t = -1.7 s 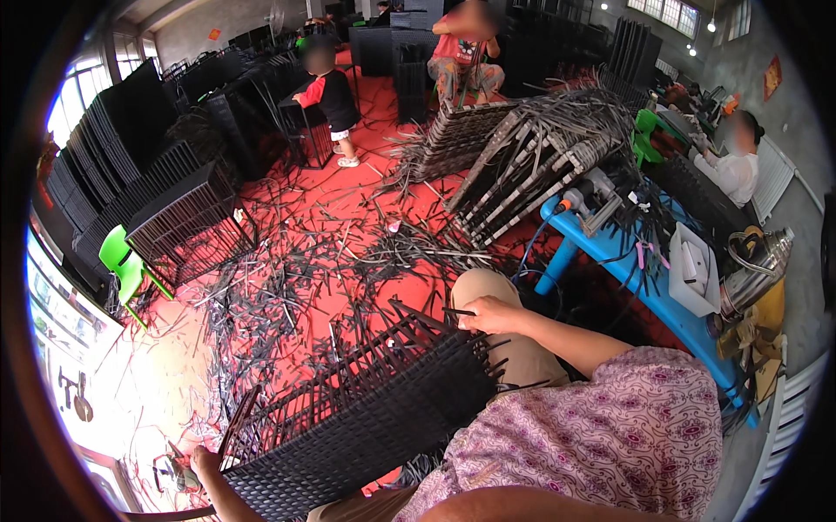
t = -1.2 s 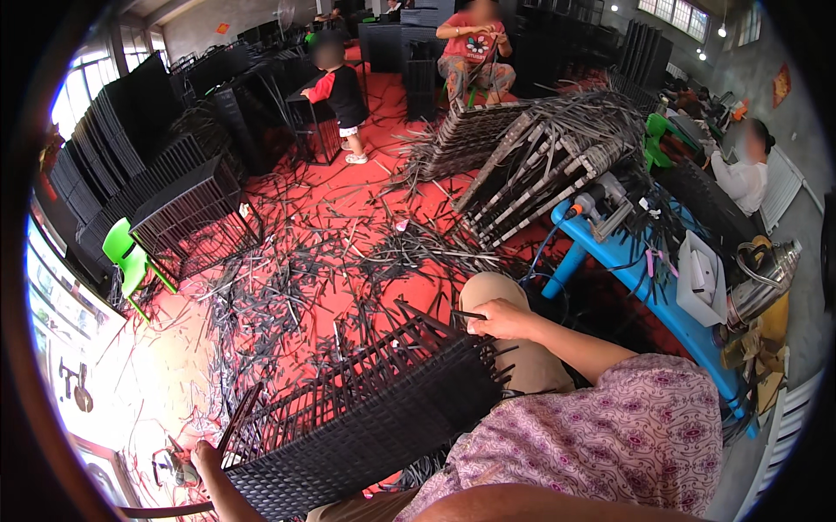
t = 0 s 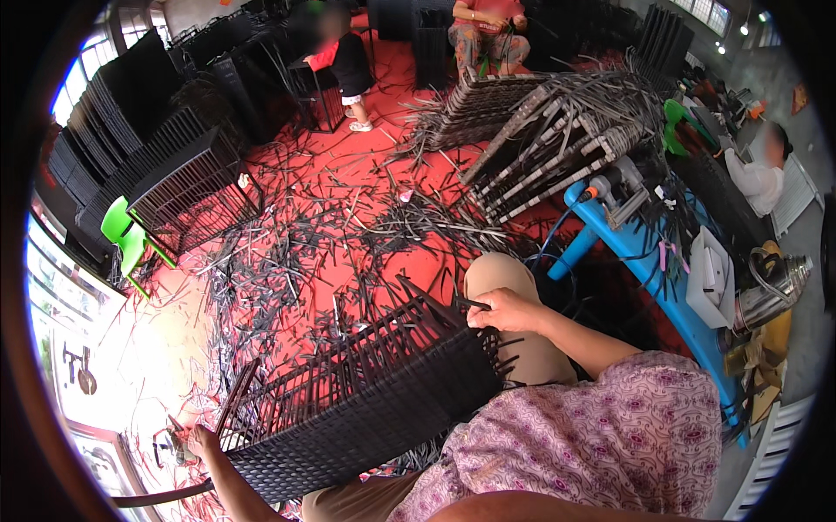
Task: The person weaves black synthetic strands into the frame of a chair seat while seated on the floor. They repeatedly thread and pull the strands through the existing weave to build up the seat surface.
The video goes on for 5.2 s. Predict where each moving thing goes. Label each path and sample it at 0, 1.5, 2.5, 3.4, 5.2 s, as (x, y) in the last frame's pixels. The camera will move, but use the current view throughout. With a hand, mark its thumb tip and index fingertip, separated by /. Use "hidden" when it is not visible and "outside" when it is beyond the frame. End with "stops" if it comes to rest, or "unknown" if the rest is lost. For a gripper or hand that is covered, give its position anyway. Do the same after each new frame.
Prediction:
black woven chair seat frame: (359, 398) (327, 431) (333, 433) (370, 406) (430, 400)
black synthetic strand: (473, 304) (493, 284) (462, 340) (499, 323) hidden
left hand: (200, 432)/(202, 433) (209, 444)/(209, 432) (190, 447)/(191, 445) (180, 453)/(185, 450) (438, 377)/(424, 363)
right hand: (473, 322)/(477, 321) (487, 305)/(488, 304) (491, 308)/(490, 304) (514, 329)/(502, 326) unknown

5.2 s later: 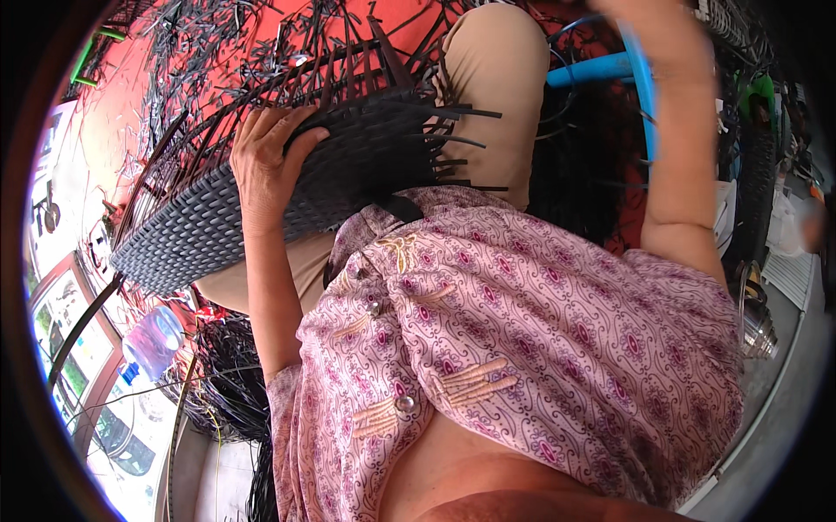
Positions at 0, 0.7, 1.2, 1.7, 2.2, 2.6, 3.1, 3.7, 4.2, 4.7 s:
black woven chair seat frame: (303, 163) (302, 155) (299, 157) (292, 156) (290, 160) (286, 162) (248, 169) (259, 172) (257, 180) (278, 158)
black synthetic strand: hidden (413, 64) (404, 63) (433, 68) (442, 49) (441, 52) (429, 66) (424, 73) stops
left hand: (324, 132)/(311, 109) (311, 90)/(311, 78) (382, 59)/(387, 52) (357, 63)/(362, 56) (360, 69)/(356, 71) (366, 69)/(355, 69) (370, 69)/(356, 73) (370, 69)/(359, 71) (351, 66)/(350, 63) (341, 68)/(343, 61)

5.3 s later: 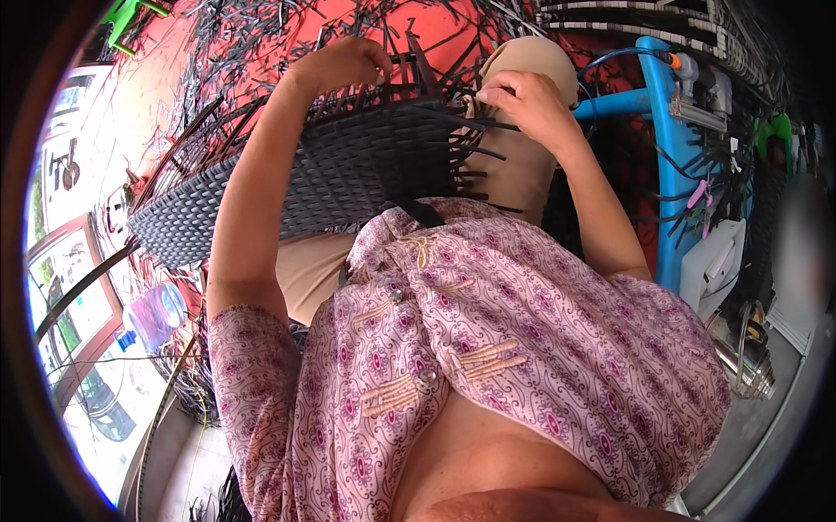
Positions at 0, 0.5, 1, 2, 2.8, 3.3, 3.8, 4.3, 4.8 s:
black woven chair seat frame: (308, 159) (299, 164) (303, 171) (296, 169) stops
black synthetic strand: (462, 93) (469, 89) (466, 93) (477, 90) (474, 98) (471, 104) (469, 100) (468, 90) (479, 87)
left hand: (375, 79)/(384, 74) (349, 95)/(353, 94) (334, 95)/(344, 92) (313, 99)/(319, 100) (284, 119)/(277, 120) (274, 117)/(287, 110) (276, 116)/(273, 123) (282, 115)/(282, 109) (258, 113)/(261, 111)
right hand: (484, 95)/(489, 95) (493, 96)/(496, 92) (486, 102)/(488, 96) (503, 93)/(506, 88) (502, 99)/(500, 92) (488, 101)/(491, 100) (487, 103)/(489, 100) (489, 94)/(490, 91) (508, 92)/(502, 81)

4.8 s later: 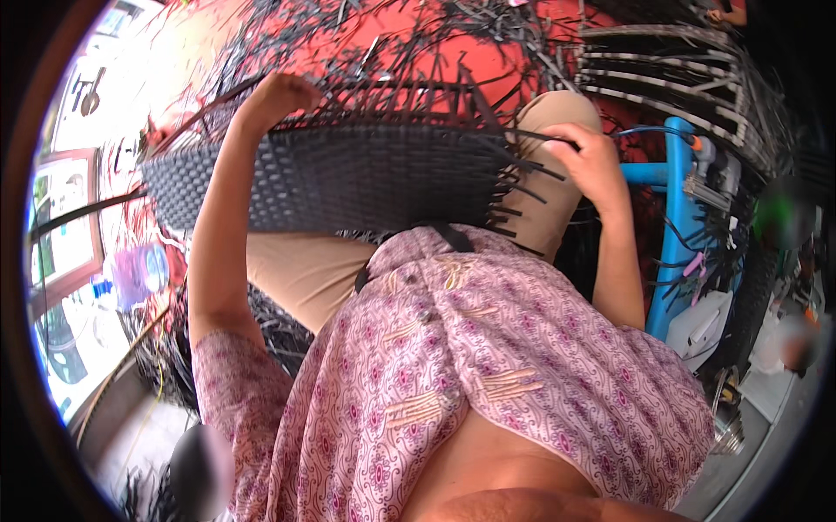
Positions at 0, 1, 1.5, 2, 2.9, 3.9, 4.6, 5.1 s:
black synthetic strand: (529, 133) (527, 144) (510, 145) (501, 142) (522, 135) (539, 134) (545, 137) (514, 145)
left hand: (311, 101)/(314, 100) (317, 114)/(315, 113) (322, 113)/(313, 114) (310, 111)/(303, 111) (289, 110)/(292, 110) (273, 117)/(279, 115) (281, 106)/(276, 108) (273, 120)/(271, 119)
right hand: (554, 144)/(550, 132) (543, 157)/(543, 149) (524, 155)/(526, 149) (517, 150)/(519, 146) (535, 141)/(532, 134) (574, 146)/(573, 141) (568, 148)/(566, 142) (532, 152)/(532, 149)

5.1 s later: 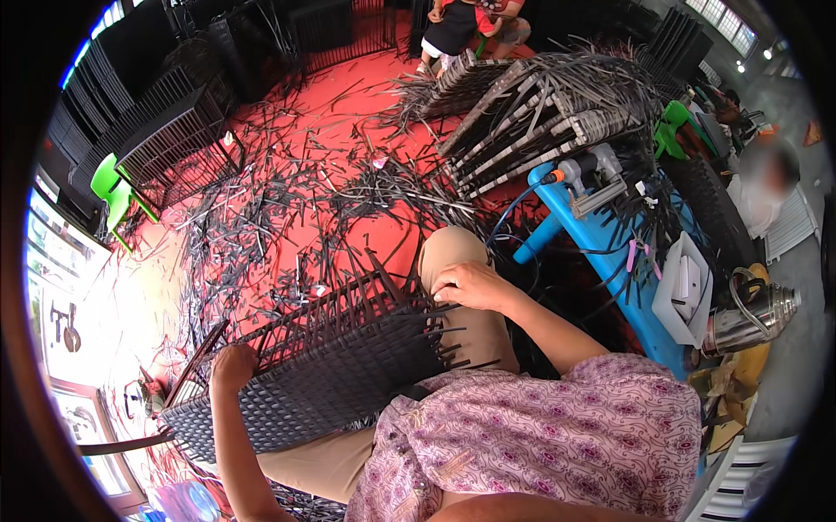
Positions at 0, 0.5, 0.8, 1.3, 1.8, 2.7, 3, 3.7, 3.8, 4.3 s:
left hand: (254, 361)/(252, 360) (244, 362)/(245, 361) (237, 357)/(237, 353) (236, 363)/(238, 358) (242, 363)/(237, 358) (239, 362)/(228, 375) (228, 367)/(214, 377) (231, 361)/(215, 363) (225, 369)/(214, 372) (214, 382)/(208, 378)
right hand: (440, 298)/(440, 294) (438, 292)/(436, 289) (435, 289)/(433, 283) (449, 280)/(449, 276) (447, 276)/(449, 275) (434, 285)/(435, 281) (433, 280)/(436, 277) (425, 288)/(427, 284) (425, 287)/(427, 284) (437, 281)/(441, 277)

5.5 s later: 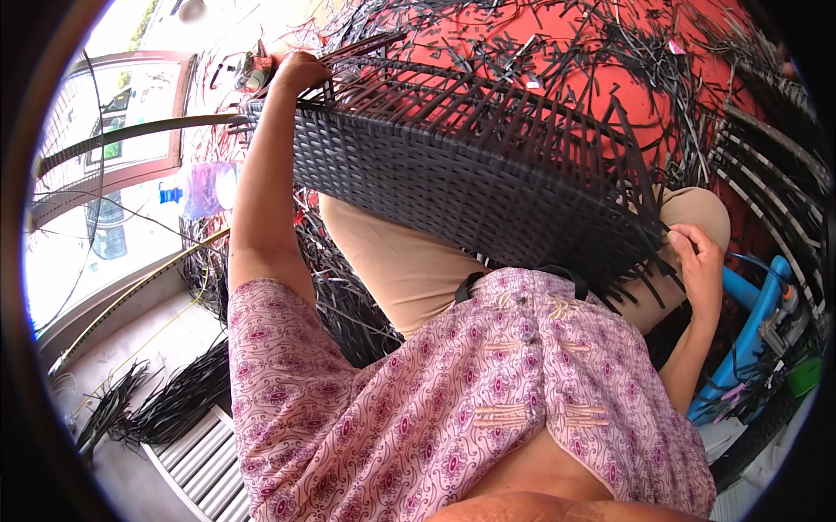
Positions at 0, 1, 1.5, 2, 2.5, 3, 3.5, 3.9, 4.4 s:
black woven chair seat frame: (468, 163) (457, 153) (455, 152) (457, 150) (447, 153) (430, 154) (468, 175) (483, 174) (466, 164)
left hand: (329, 77)/(319, 79) (302, 71)/(295, 76) (292, 76)/(284, 74) (296, 84)/(283, 62) (290, 70)/(281, 72) (251, 78)/(248, 85) (235, 91)/(231, 92) (326, 59)/(327, 46) (489, 124)/(471, 116)
right hand: (676, 234)/(677, 234) (673, 220)/(669, 223) (671, 221)/(669, 226) (672, 232)/(668, 233) (674, 233)/(673, 222) (668, 224)/(670, 215) (666, 235)/(662, 223) (689, 206)/(690, 196) (495, 172)/(526, 143)

